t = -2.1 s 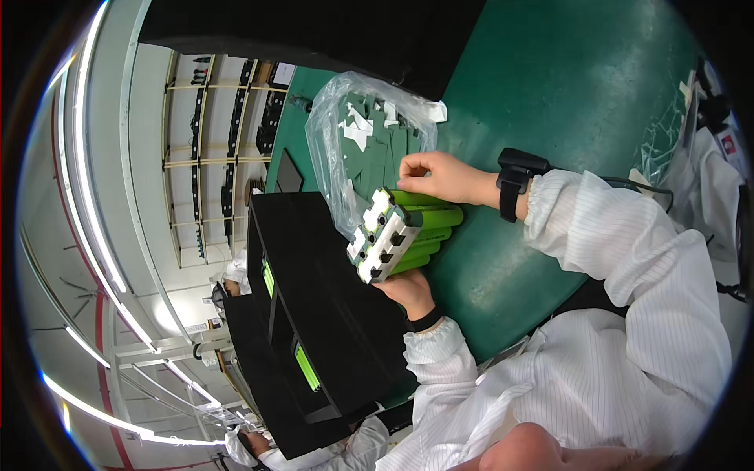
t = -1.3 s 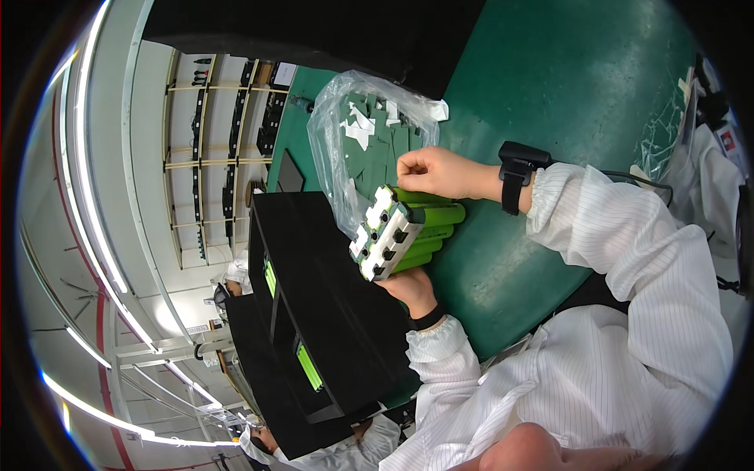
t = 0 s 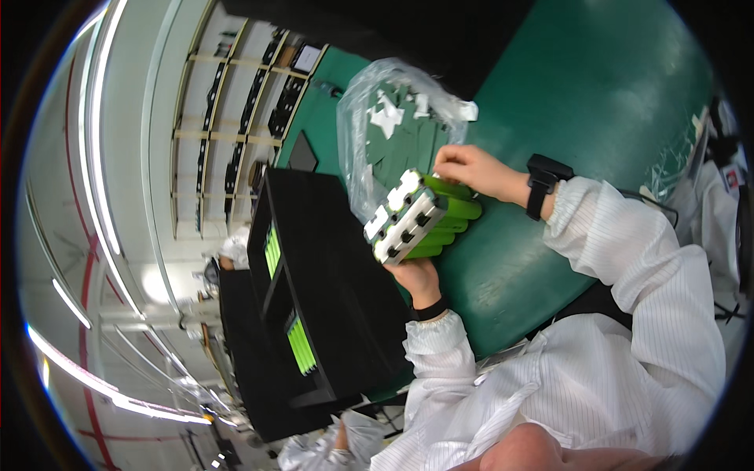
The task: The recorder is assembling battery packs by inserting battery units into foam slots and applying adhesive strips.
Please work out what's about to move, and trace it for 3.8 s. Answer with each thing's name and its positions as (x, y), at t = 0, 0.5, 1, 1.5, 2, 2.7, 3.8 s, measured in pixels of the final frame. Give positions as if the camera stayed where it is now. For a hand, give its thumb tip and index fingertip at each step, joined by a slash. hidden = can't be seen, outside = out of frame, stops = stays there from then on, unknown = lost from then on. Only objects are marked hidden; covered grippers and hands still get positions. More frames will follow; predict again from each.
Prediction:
green battery pack with metal tabs: (421, 218) (450, 198) (455, 182) (454, 181) (450, 182) (450, 189) (436, 219)
left hand: (378, 250)/(381, 225) (410, 230)/(414, 209) (408, 219)/(415, 205) (418, 222)/(417, 202) (414, 226)/(409, 199) (426, 241)/(411, 204) (400, 255)/(398, 229)
right hand: (436, 170)/(440, 178) (468, 138)/(444, 135) (483, 111)/(457, 116) (481, 110)/(455, 117) (482, 108)/(455, 122) (478, 121)/(455, 122) (445, 172)/(421, 166)

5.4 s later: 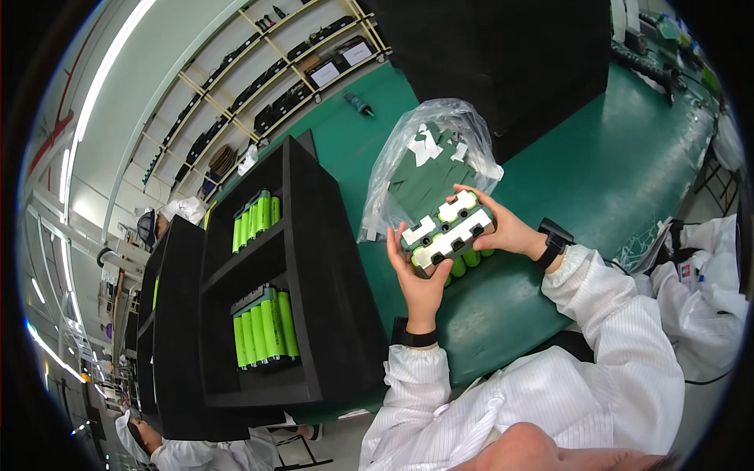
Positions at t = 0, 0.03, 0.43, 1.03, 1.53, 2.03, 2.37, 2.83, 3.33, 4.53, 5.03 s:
green battery pack with metal tabs: (450, 235) (449, 236) (455, 236) (466, 225) (473, 217) (476, 221) (478, 221) (473, 222) (473, 221) (468, 231) (469, 229)
left hand: (449, 259)/(389, 231) (451, 259)/(390, 229) (455, 258)/(412, 228) (464, 250)/(417, 210) (472, 246)/(431, 209) (479, 254)/(424, 210) (480, 248)/(436, 215) (477, 248)/(433, 212) (475, 245)/(432, 216) (471, 256)/(410, 214) (472, 255)/(428, 211)
right hand: (475, 247)/(458, 187) (473, 248)/(457, 188) (473, 248)/(461, 194) (506, 212)/(484, 177) (515, 199)/(497, 173) (523, 218)/(499, 183) (515, 219)/(498, 182) (507, 225)/(486, 182) (509, 220)/(488, 185) (499, 240)/(477, 180) (503, 229)/(481, 186)

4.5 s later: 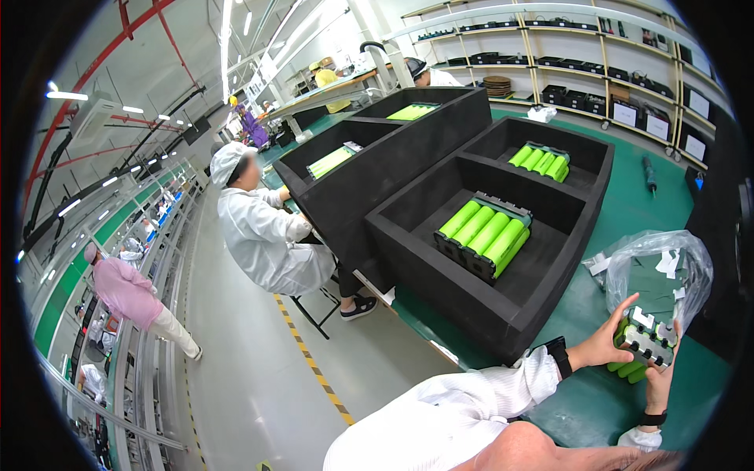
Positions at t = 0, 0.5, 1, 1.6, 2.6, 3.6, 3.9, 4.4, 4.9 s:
left hand: (629, 360)/(633, 291) (631, 360)/(643, 304) (632, 358)/(642, 310) (630, 359)/(642, 309) (628, 358)/(643, 308) (630, 359)/(643, 306) (629, 358)/(642, 307) (625, 362)/(633, 301) (623, 363)/(627, 319)
right hand: (651, 371)/(673, 323) (654, 369)/(668, 329) (656, 367)/(669, 331) (656, 367)/(669, 331) (660, 369)/(671, 330) (658, 366)/(671, 332) (657, 368)/(671, 331) (645, 372)/(669, 321) (626, 376)/(638, 351)

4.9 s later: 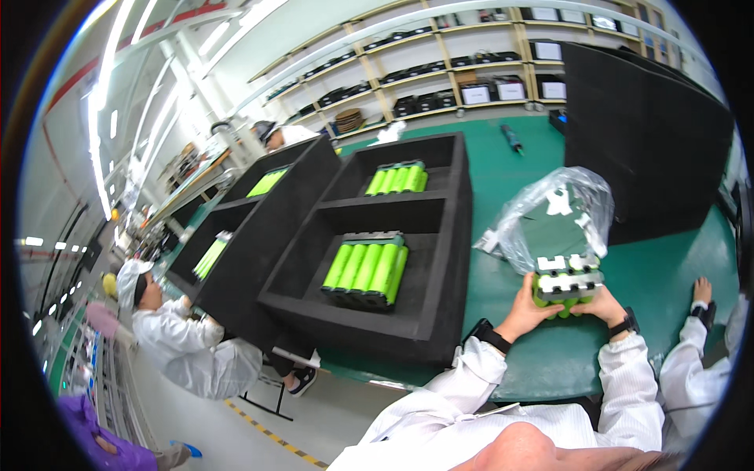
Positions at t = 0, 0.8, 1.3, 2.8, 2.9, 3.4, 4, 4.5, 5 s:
green battery pack with metal tabs: (567, 284) (575, 284) (561, 284) (557, 294) (563, 297) (579, 301) (593, 282) (598, 280) (598, 290)
left hand: (561, 305)/(541, 270) (564, 311)/(546, 268) (557, 310)/(543, 275) (543, 318)/(540, 299) (553, 321)/(549, 299) (558, 335)/(553, 298) (560, 330)/(562, 288) (564, 331)/(567, 288) (566, 327)/(564, 282)
right hand: (572, 313)/(571, 288) (577, 316)/(580, 282) (566, 316)/(572, 274) (567, 323)/(573, 281) (572, 328)/(578, 277) (591, 325)/(593, 293) (605, 300)/(615, 271) (601, 296)/(615, 262) (599, 316)/(622, 292)

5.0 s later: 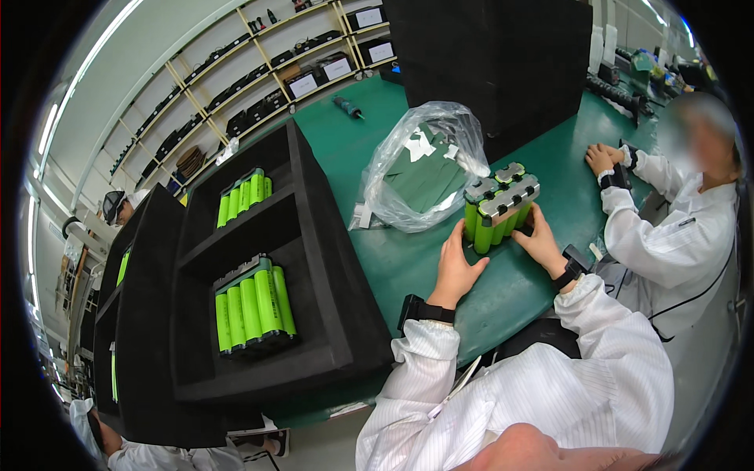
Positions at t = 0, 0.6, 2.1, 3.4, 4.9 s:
green battery pack with metal tabs: (500, 210) (496, 215) (505, 230) (499, 222) (507, 208)
left hand: (486, 259)/(460, 219) (485, 258)/(464, 231) (487, 274)/(486, 268) (469, 256)/(473, 241) unknown
right hand: (513, 233)/(525, 200) (502, 247)/(524, 202) (496, 281)/(514, 218) (489, 270)/(513, 209) (498, 255)/(499, 233)

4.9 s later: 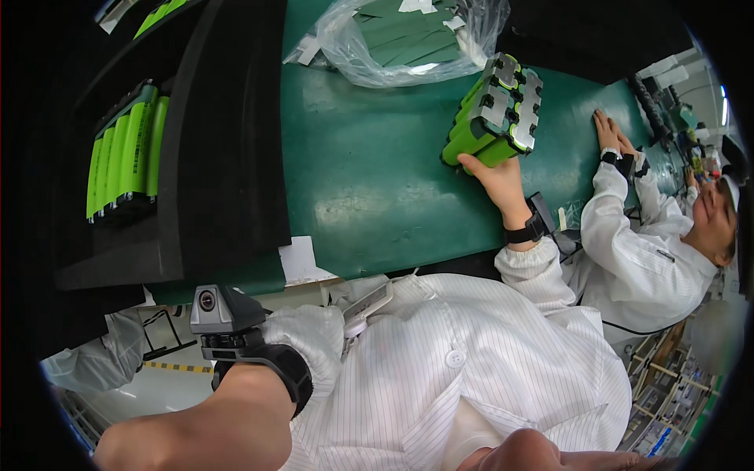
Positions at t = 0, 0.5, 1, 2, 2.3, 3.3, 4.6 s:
green battery pack with metal tabs: (495, 113) (496, 114) (492, 114) (482, 111) (488, 111) (479, 118) (487, 120)
right hand: (458, 158)/(470, 134) (455, 160)/(494, 120) (453, 161)/(500, 116) (449, 159)/(507, 110) (449, 158)/(515, 111) (443, 164)/(505, 112) (458, 165)/(491, 128)

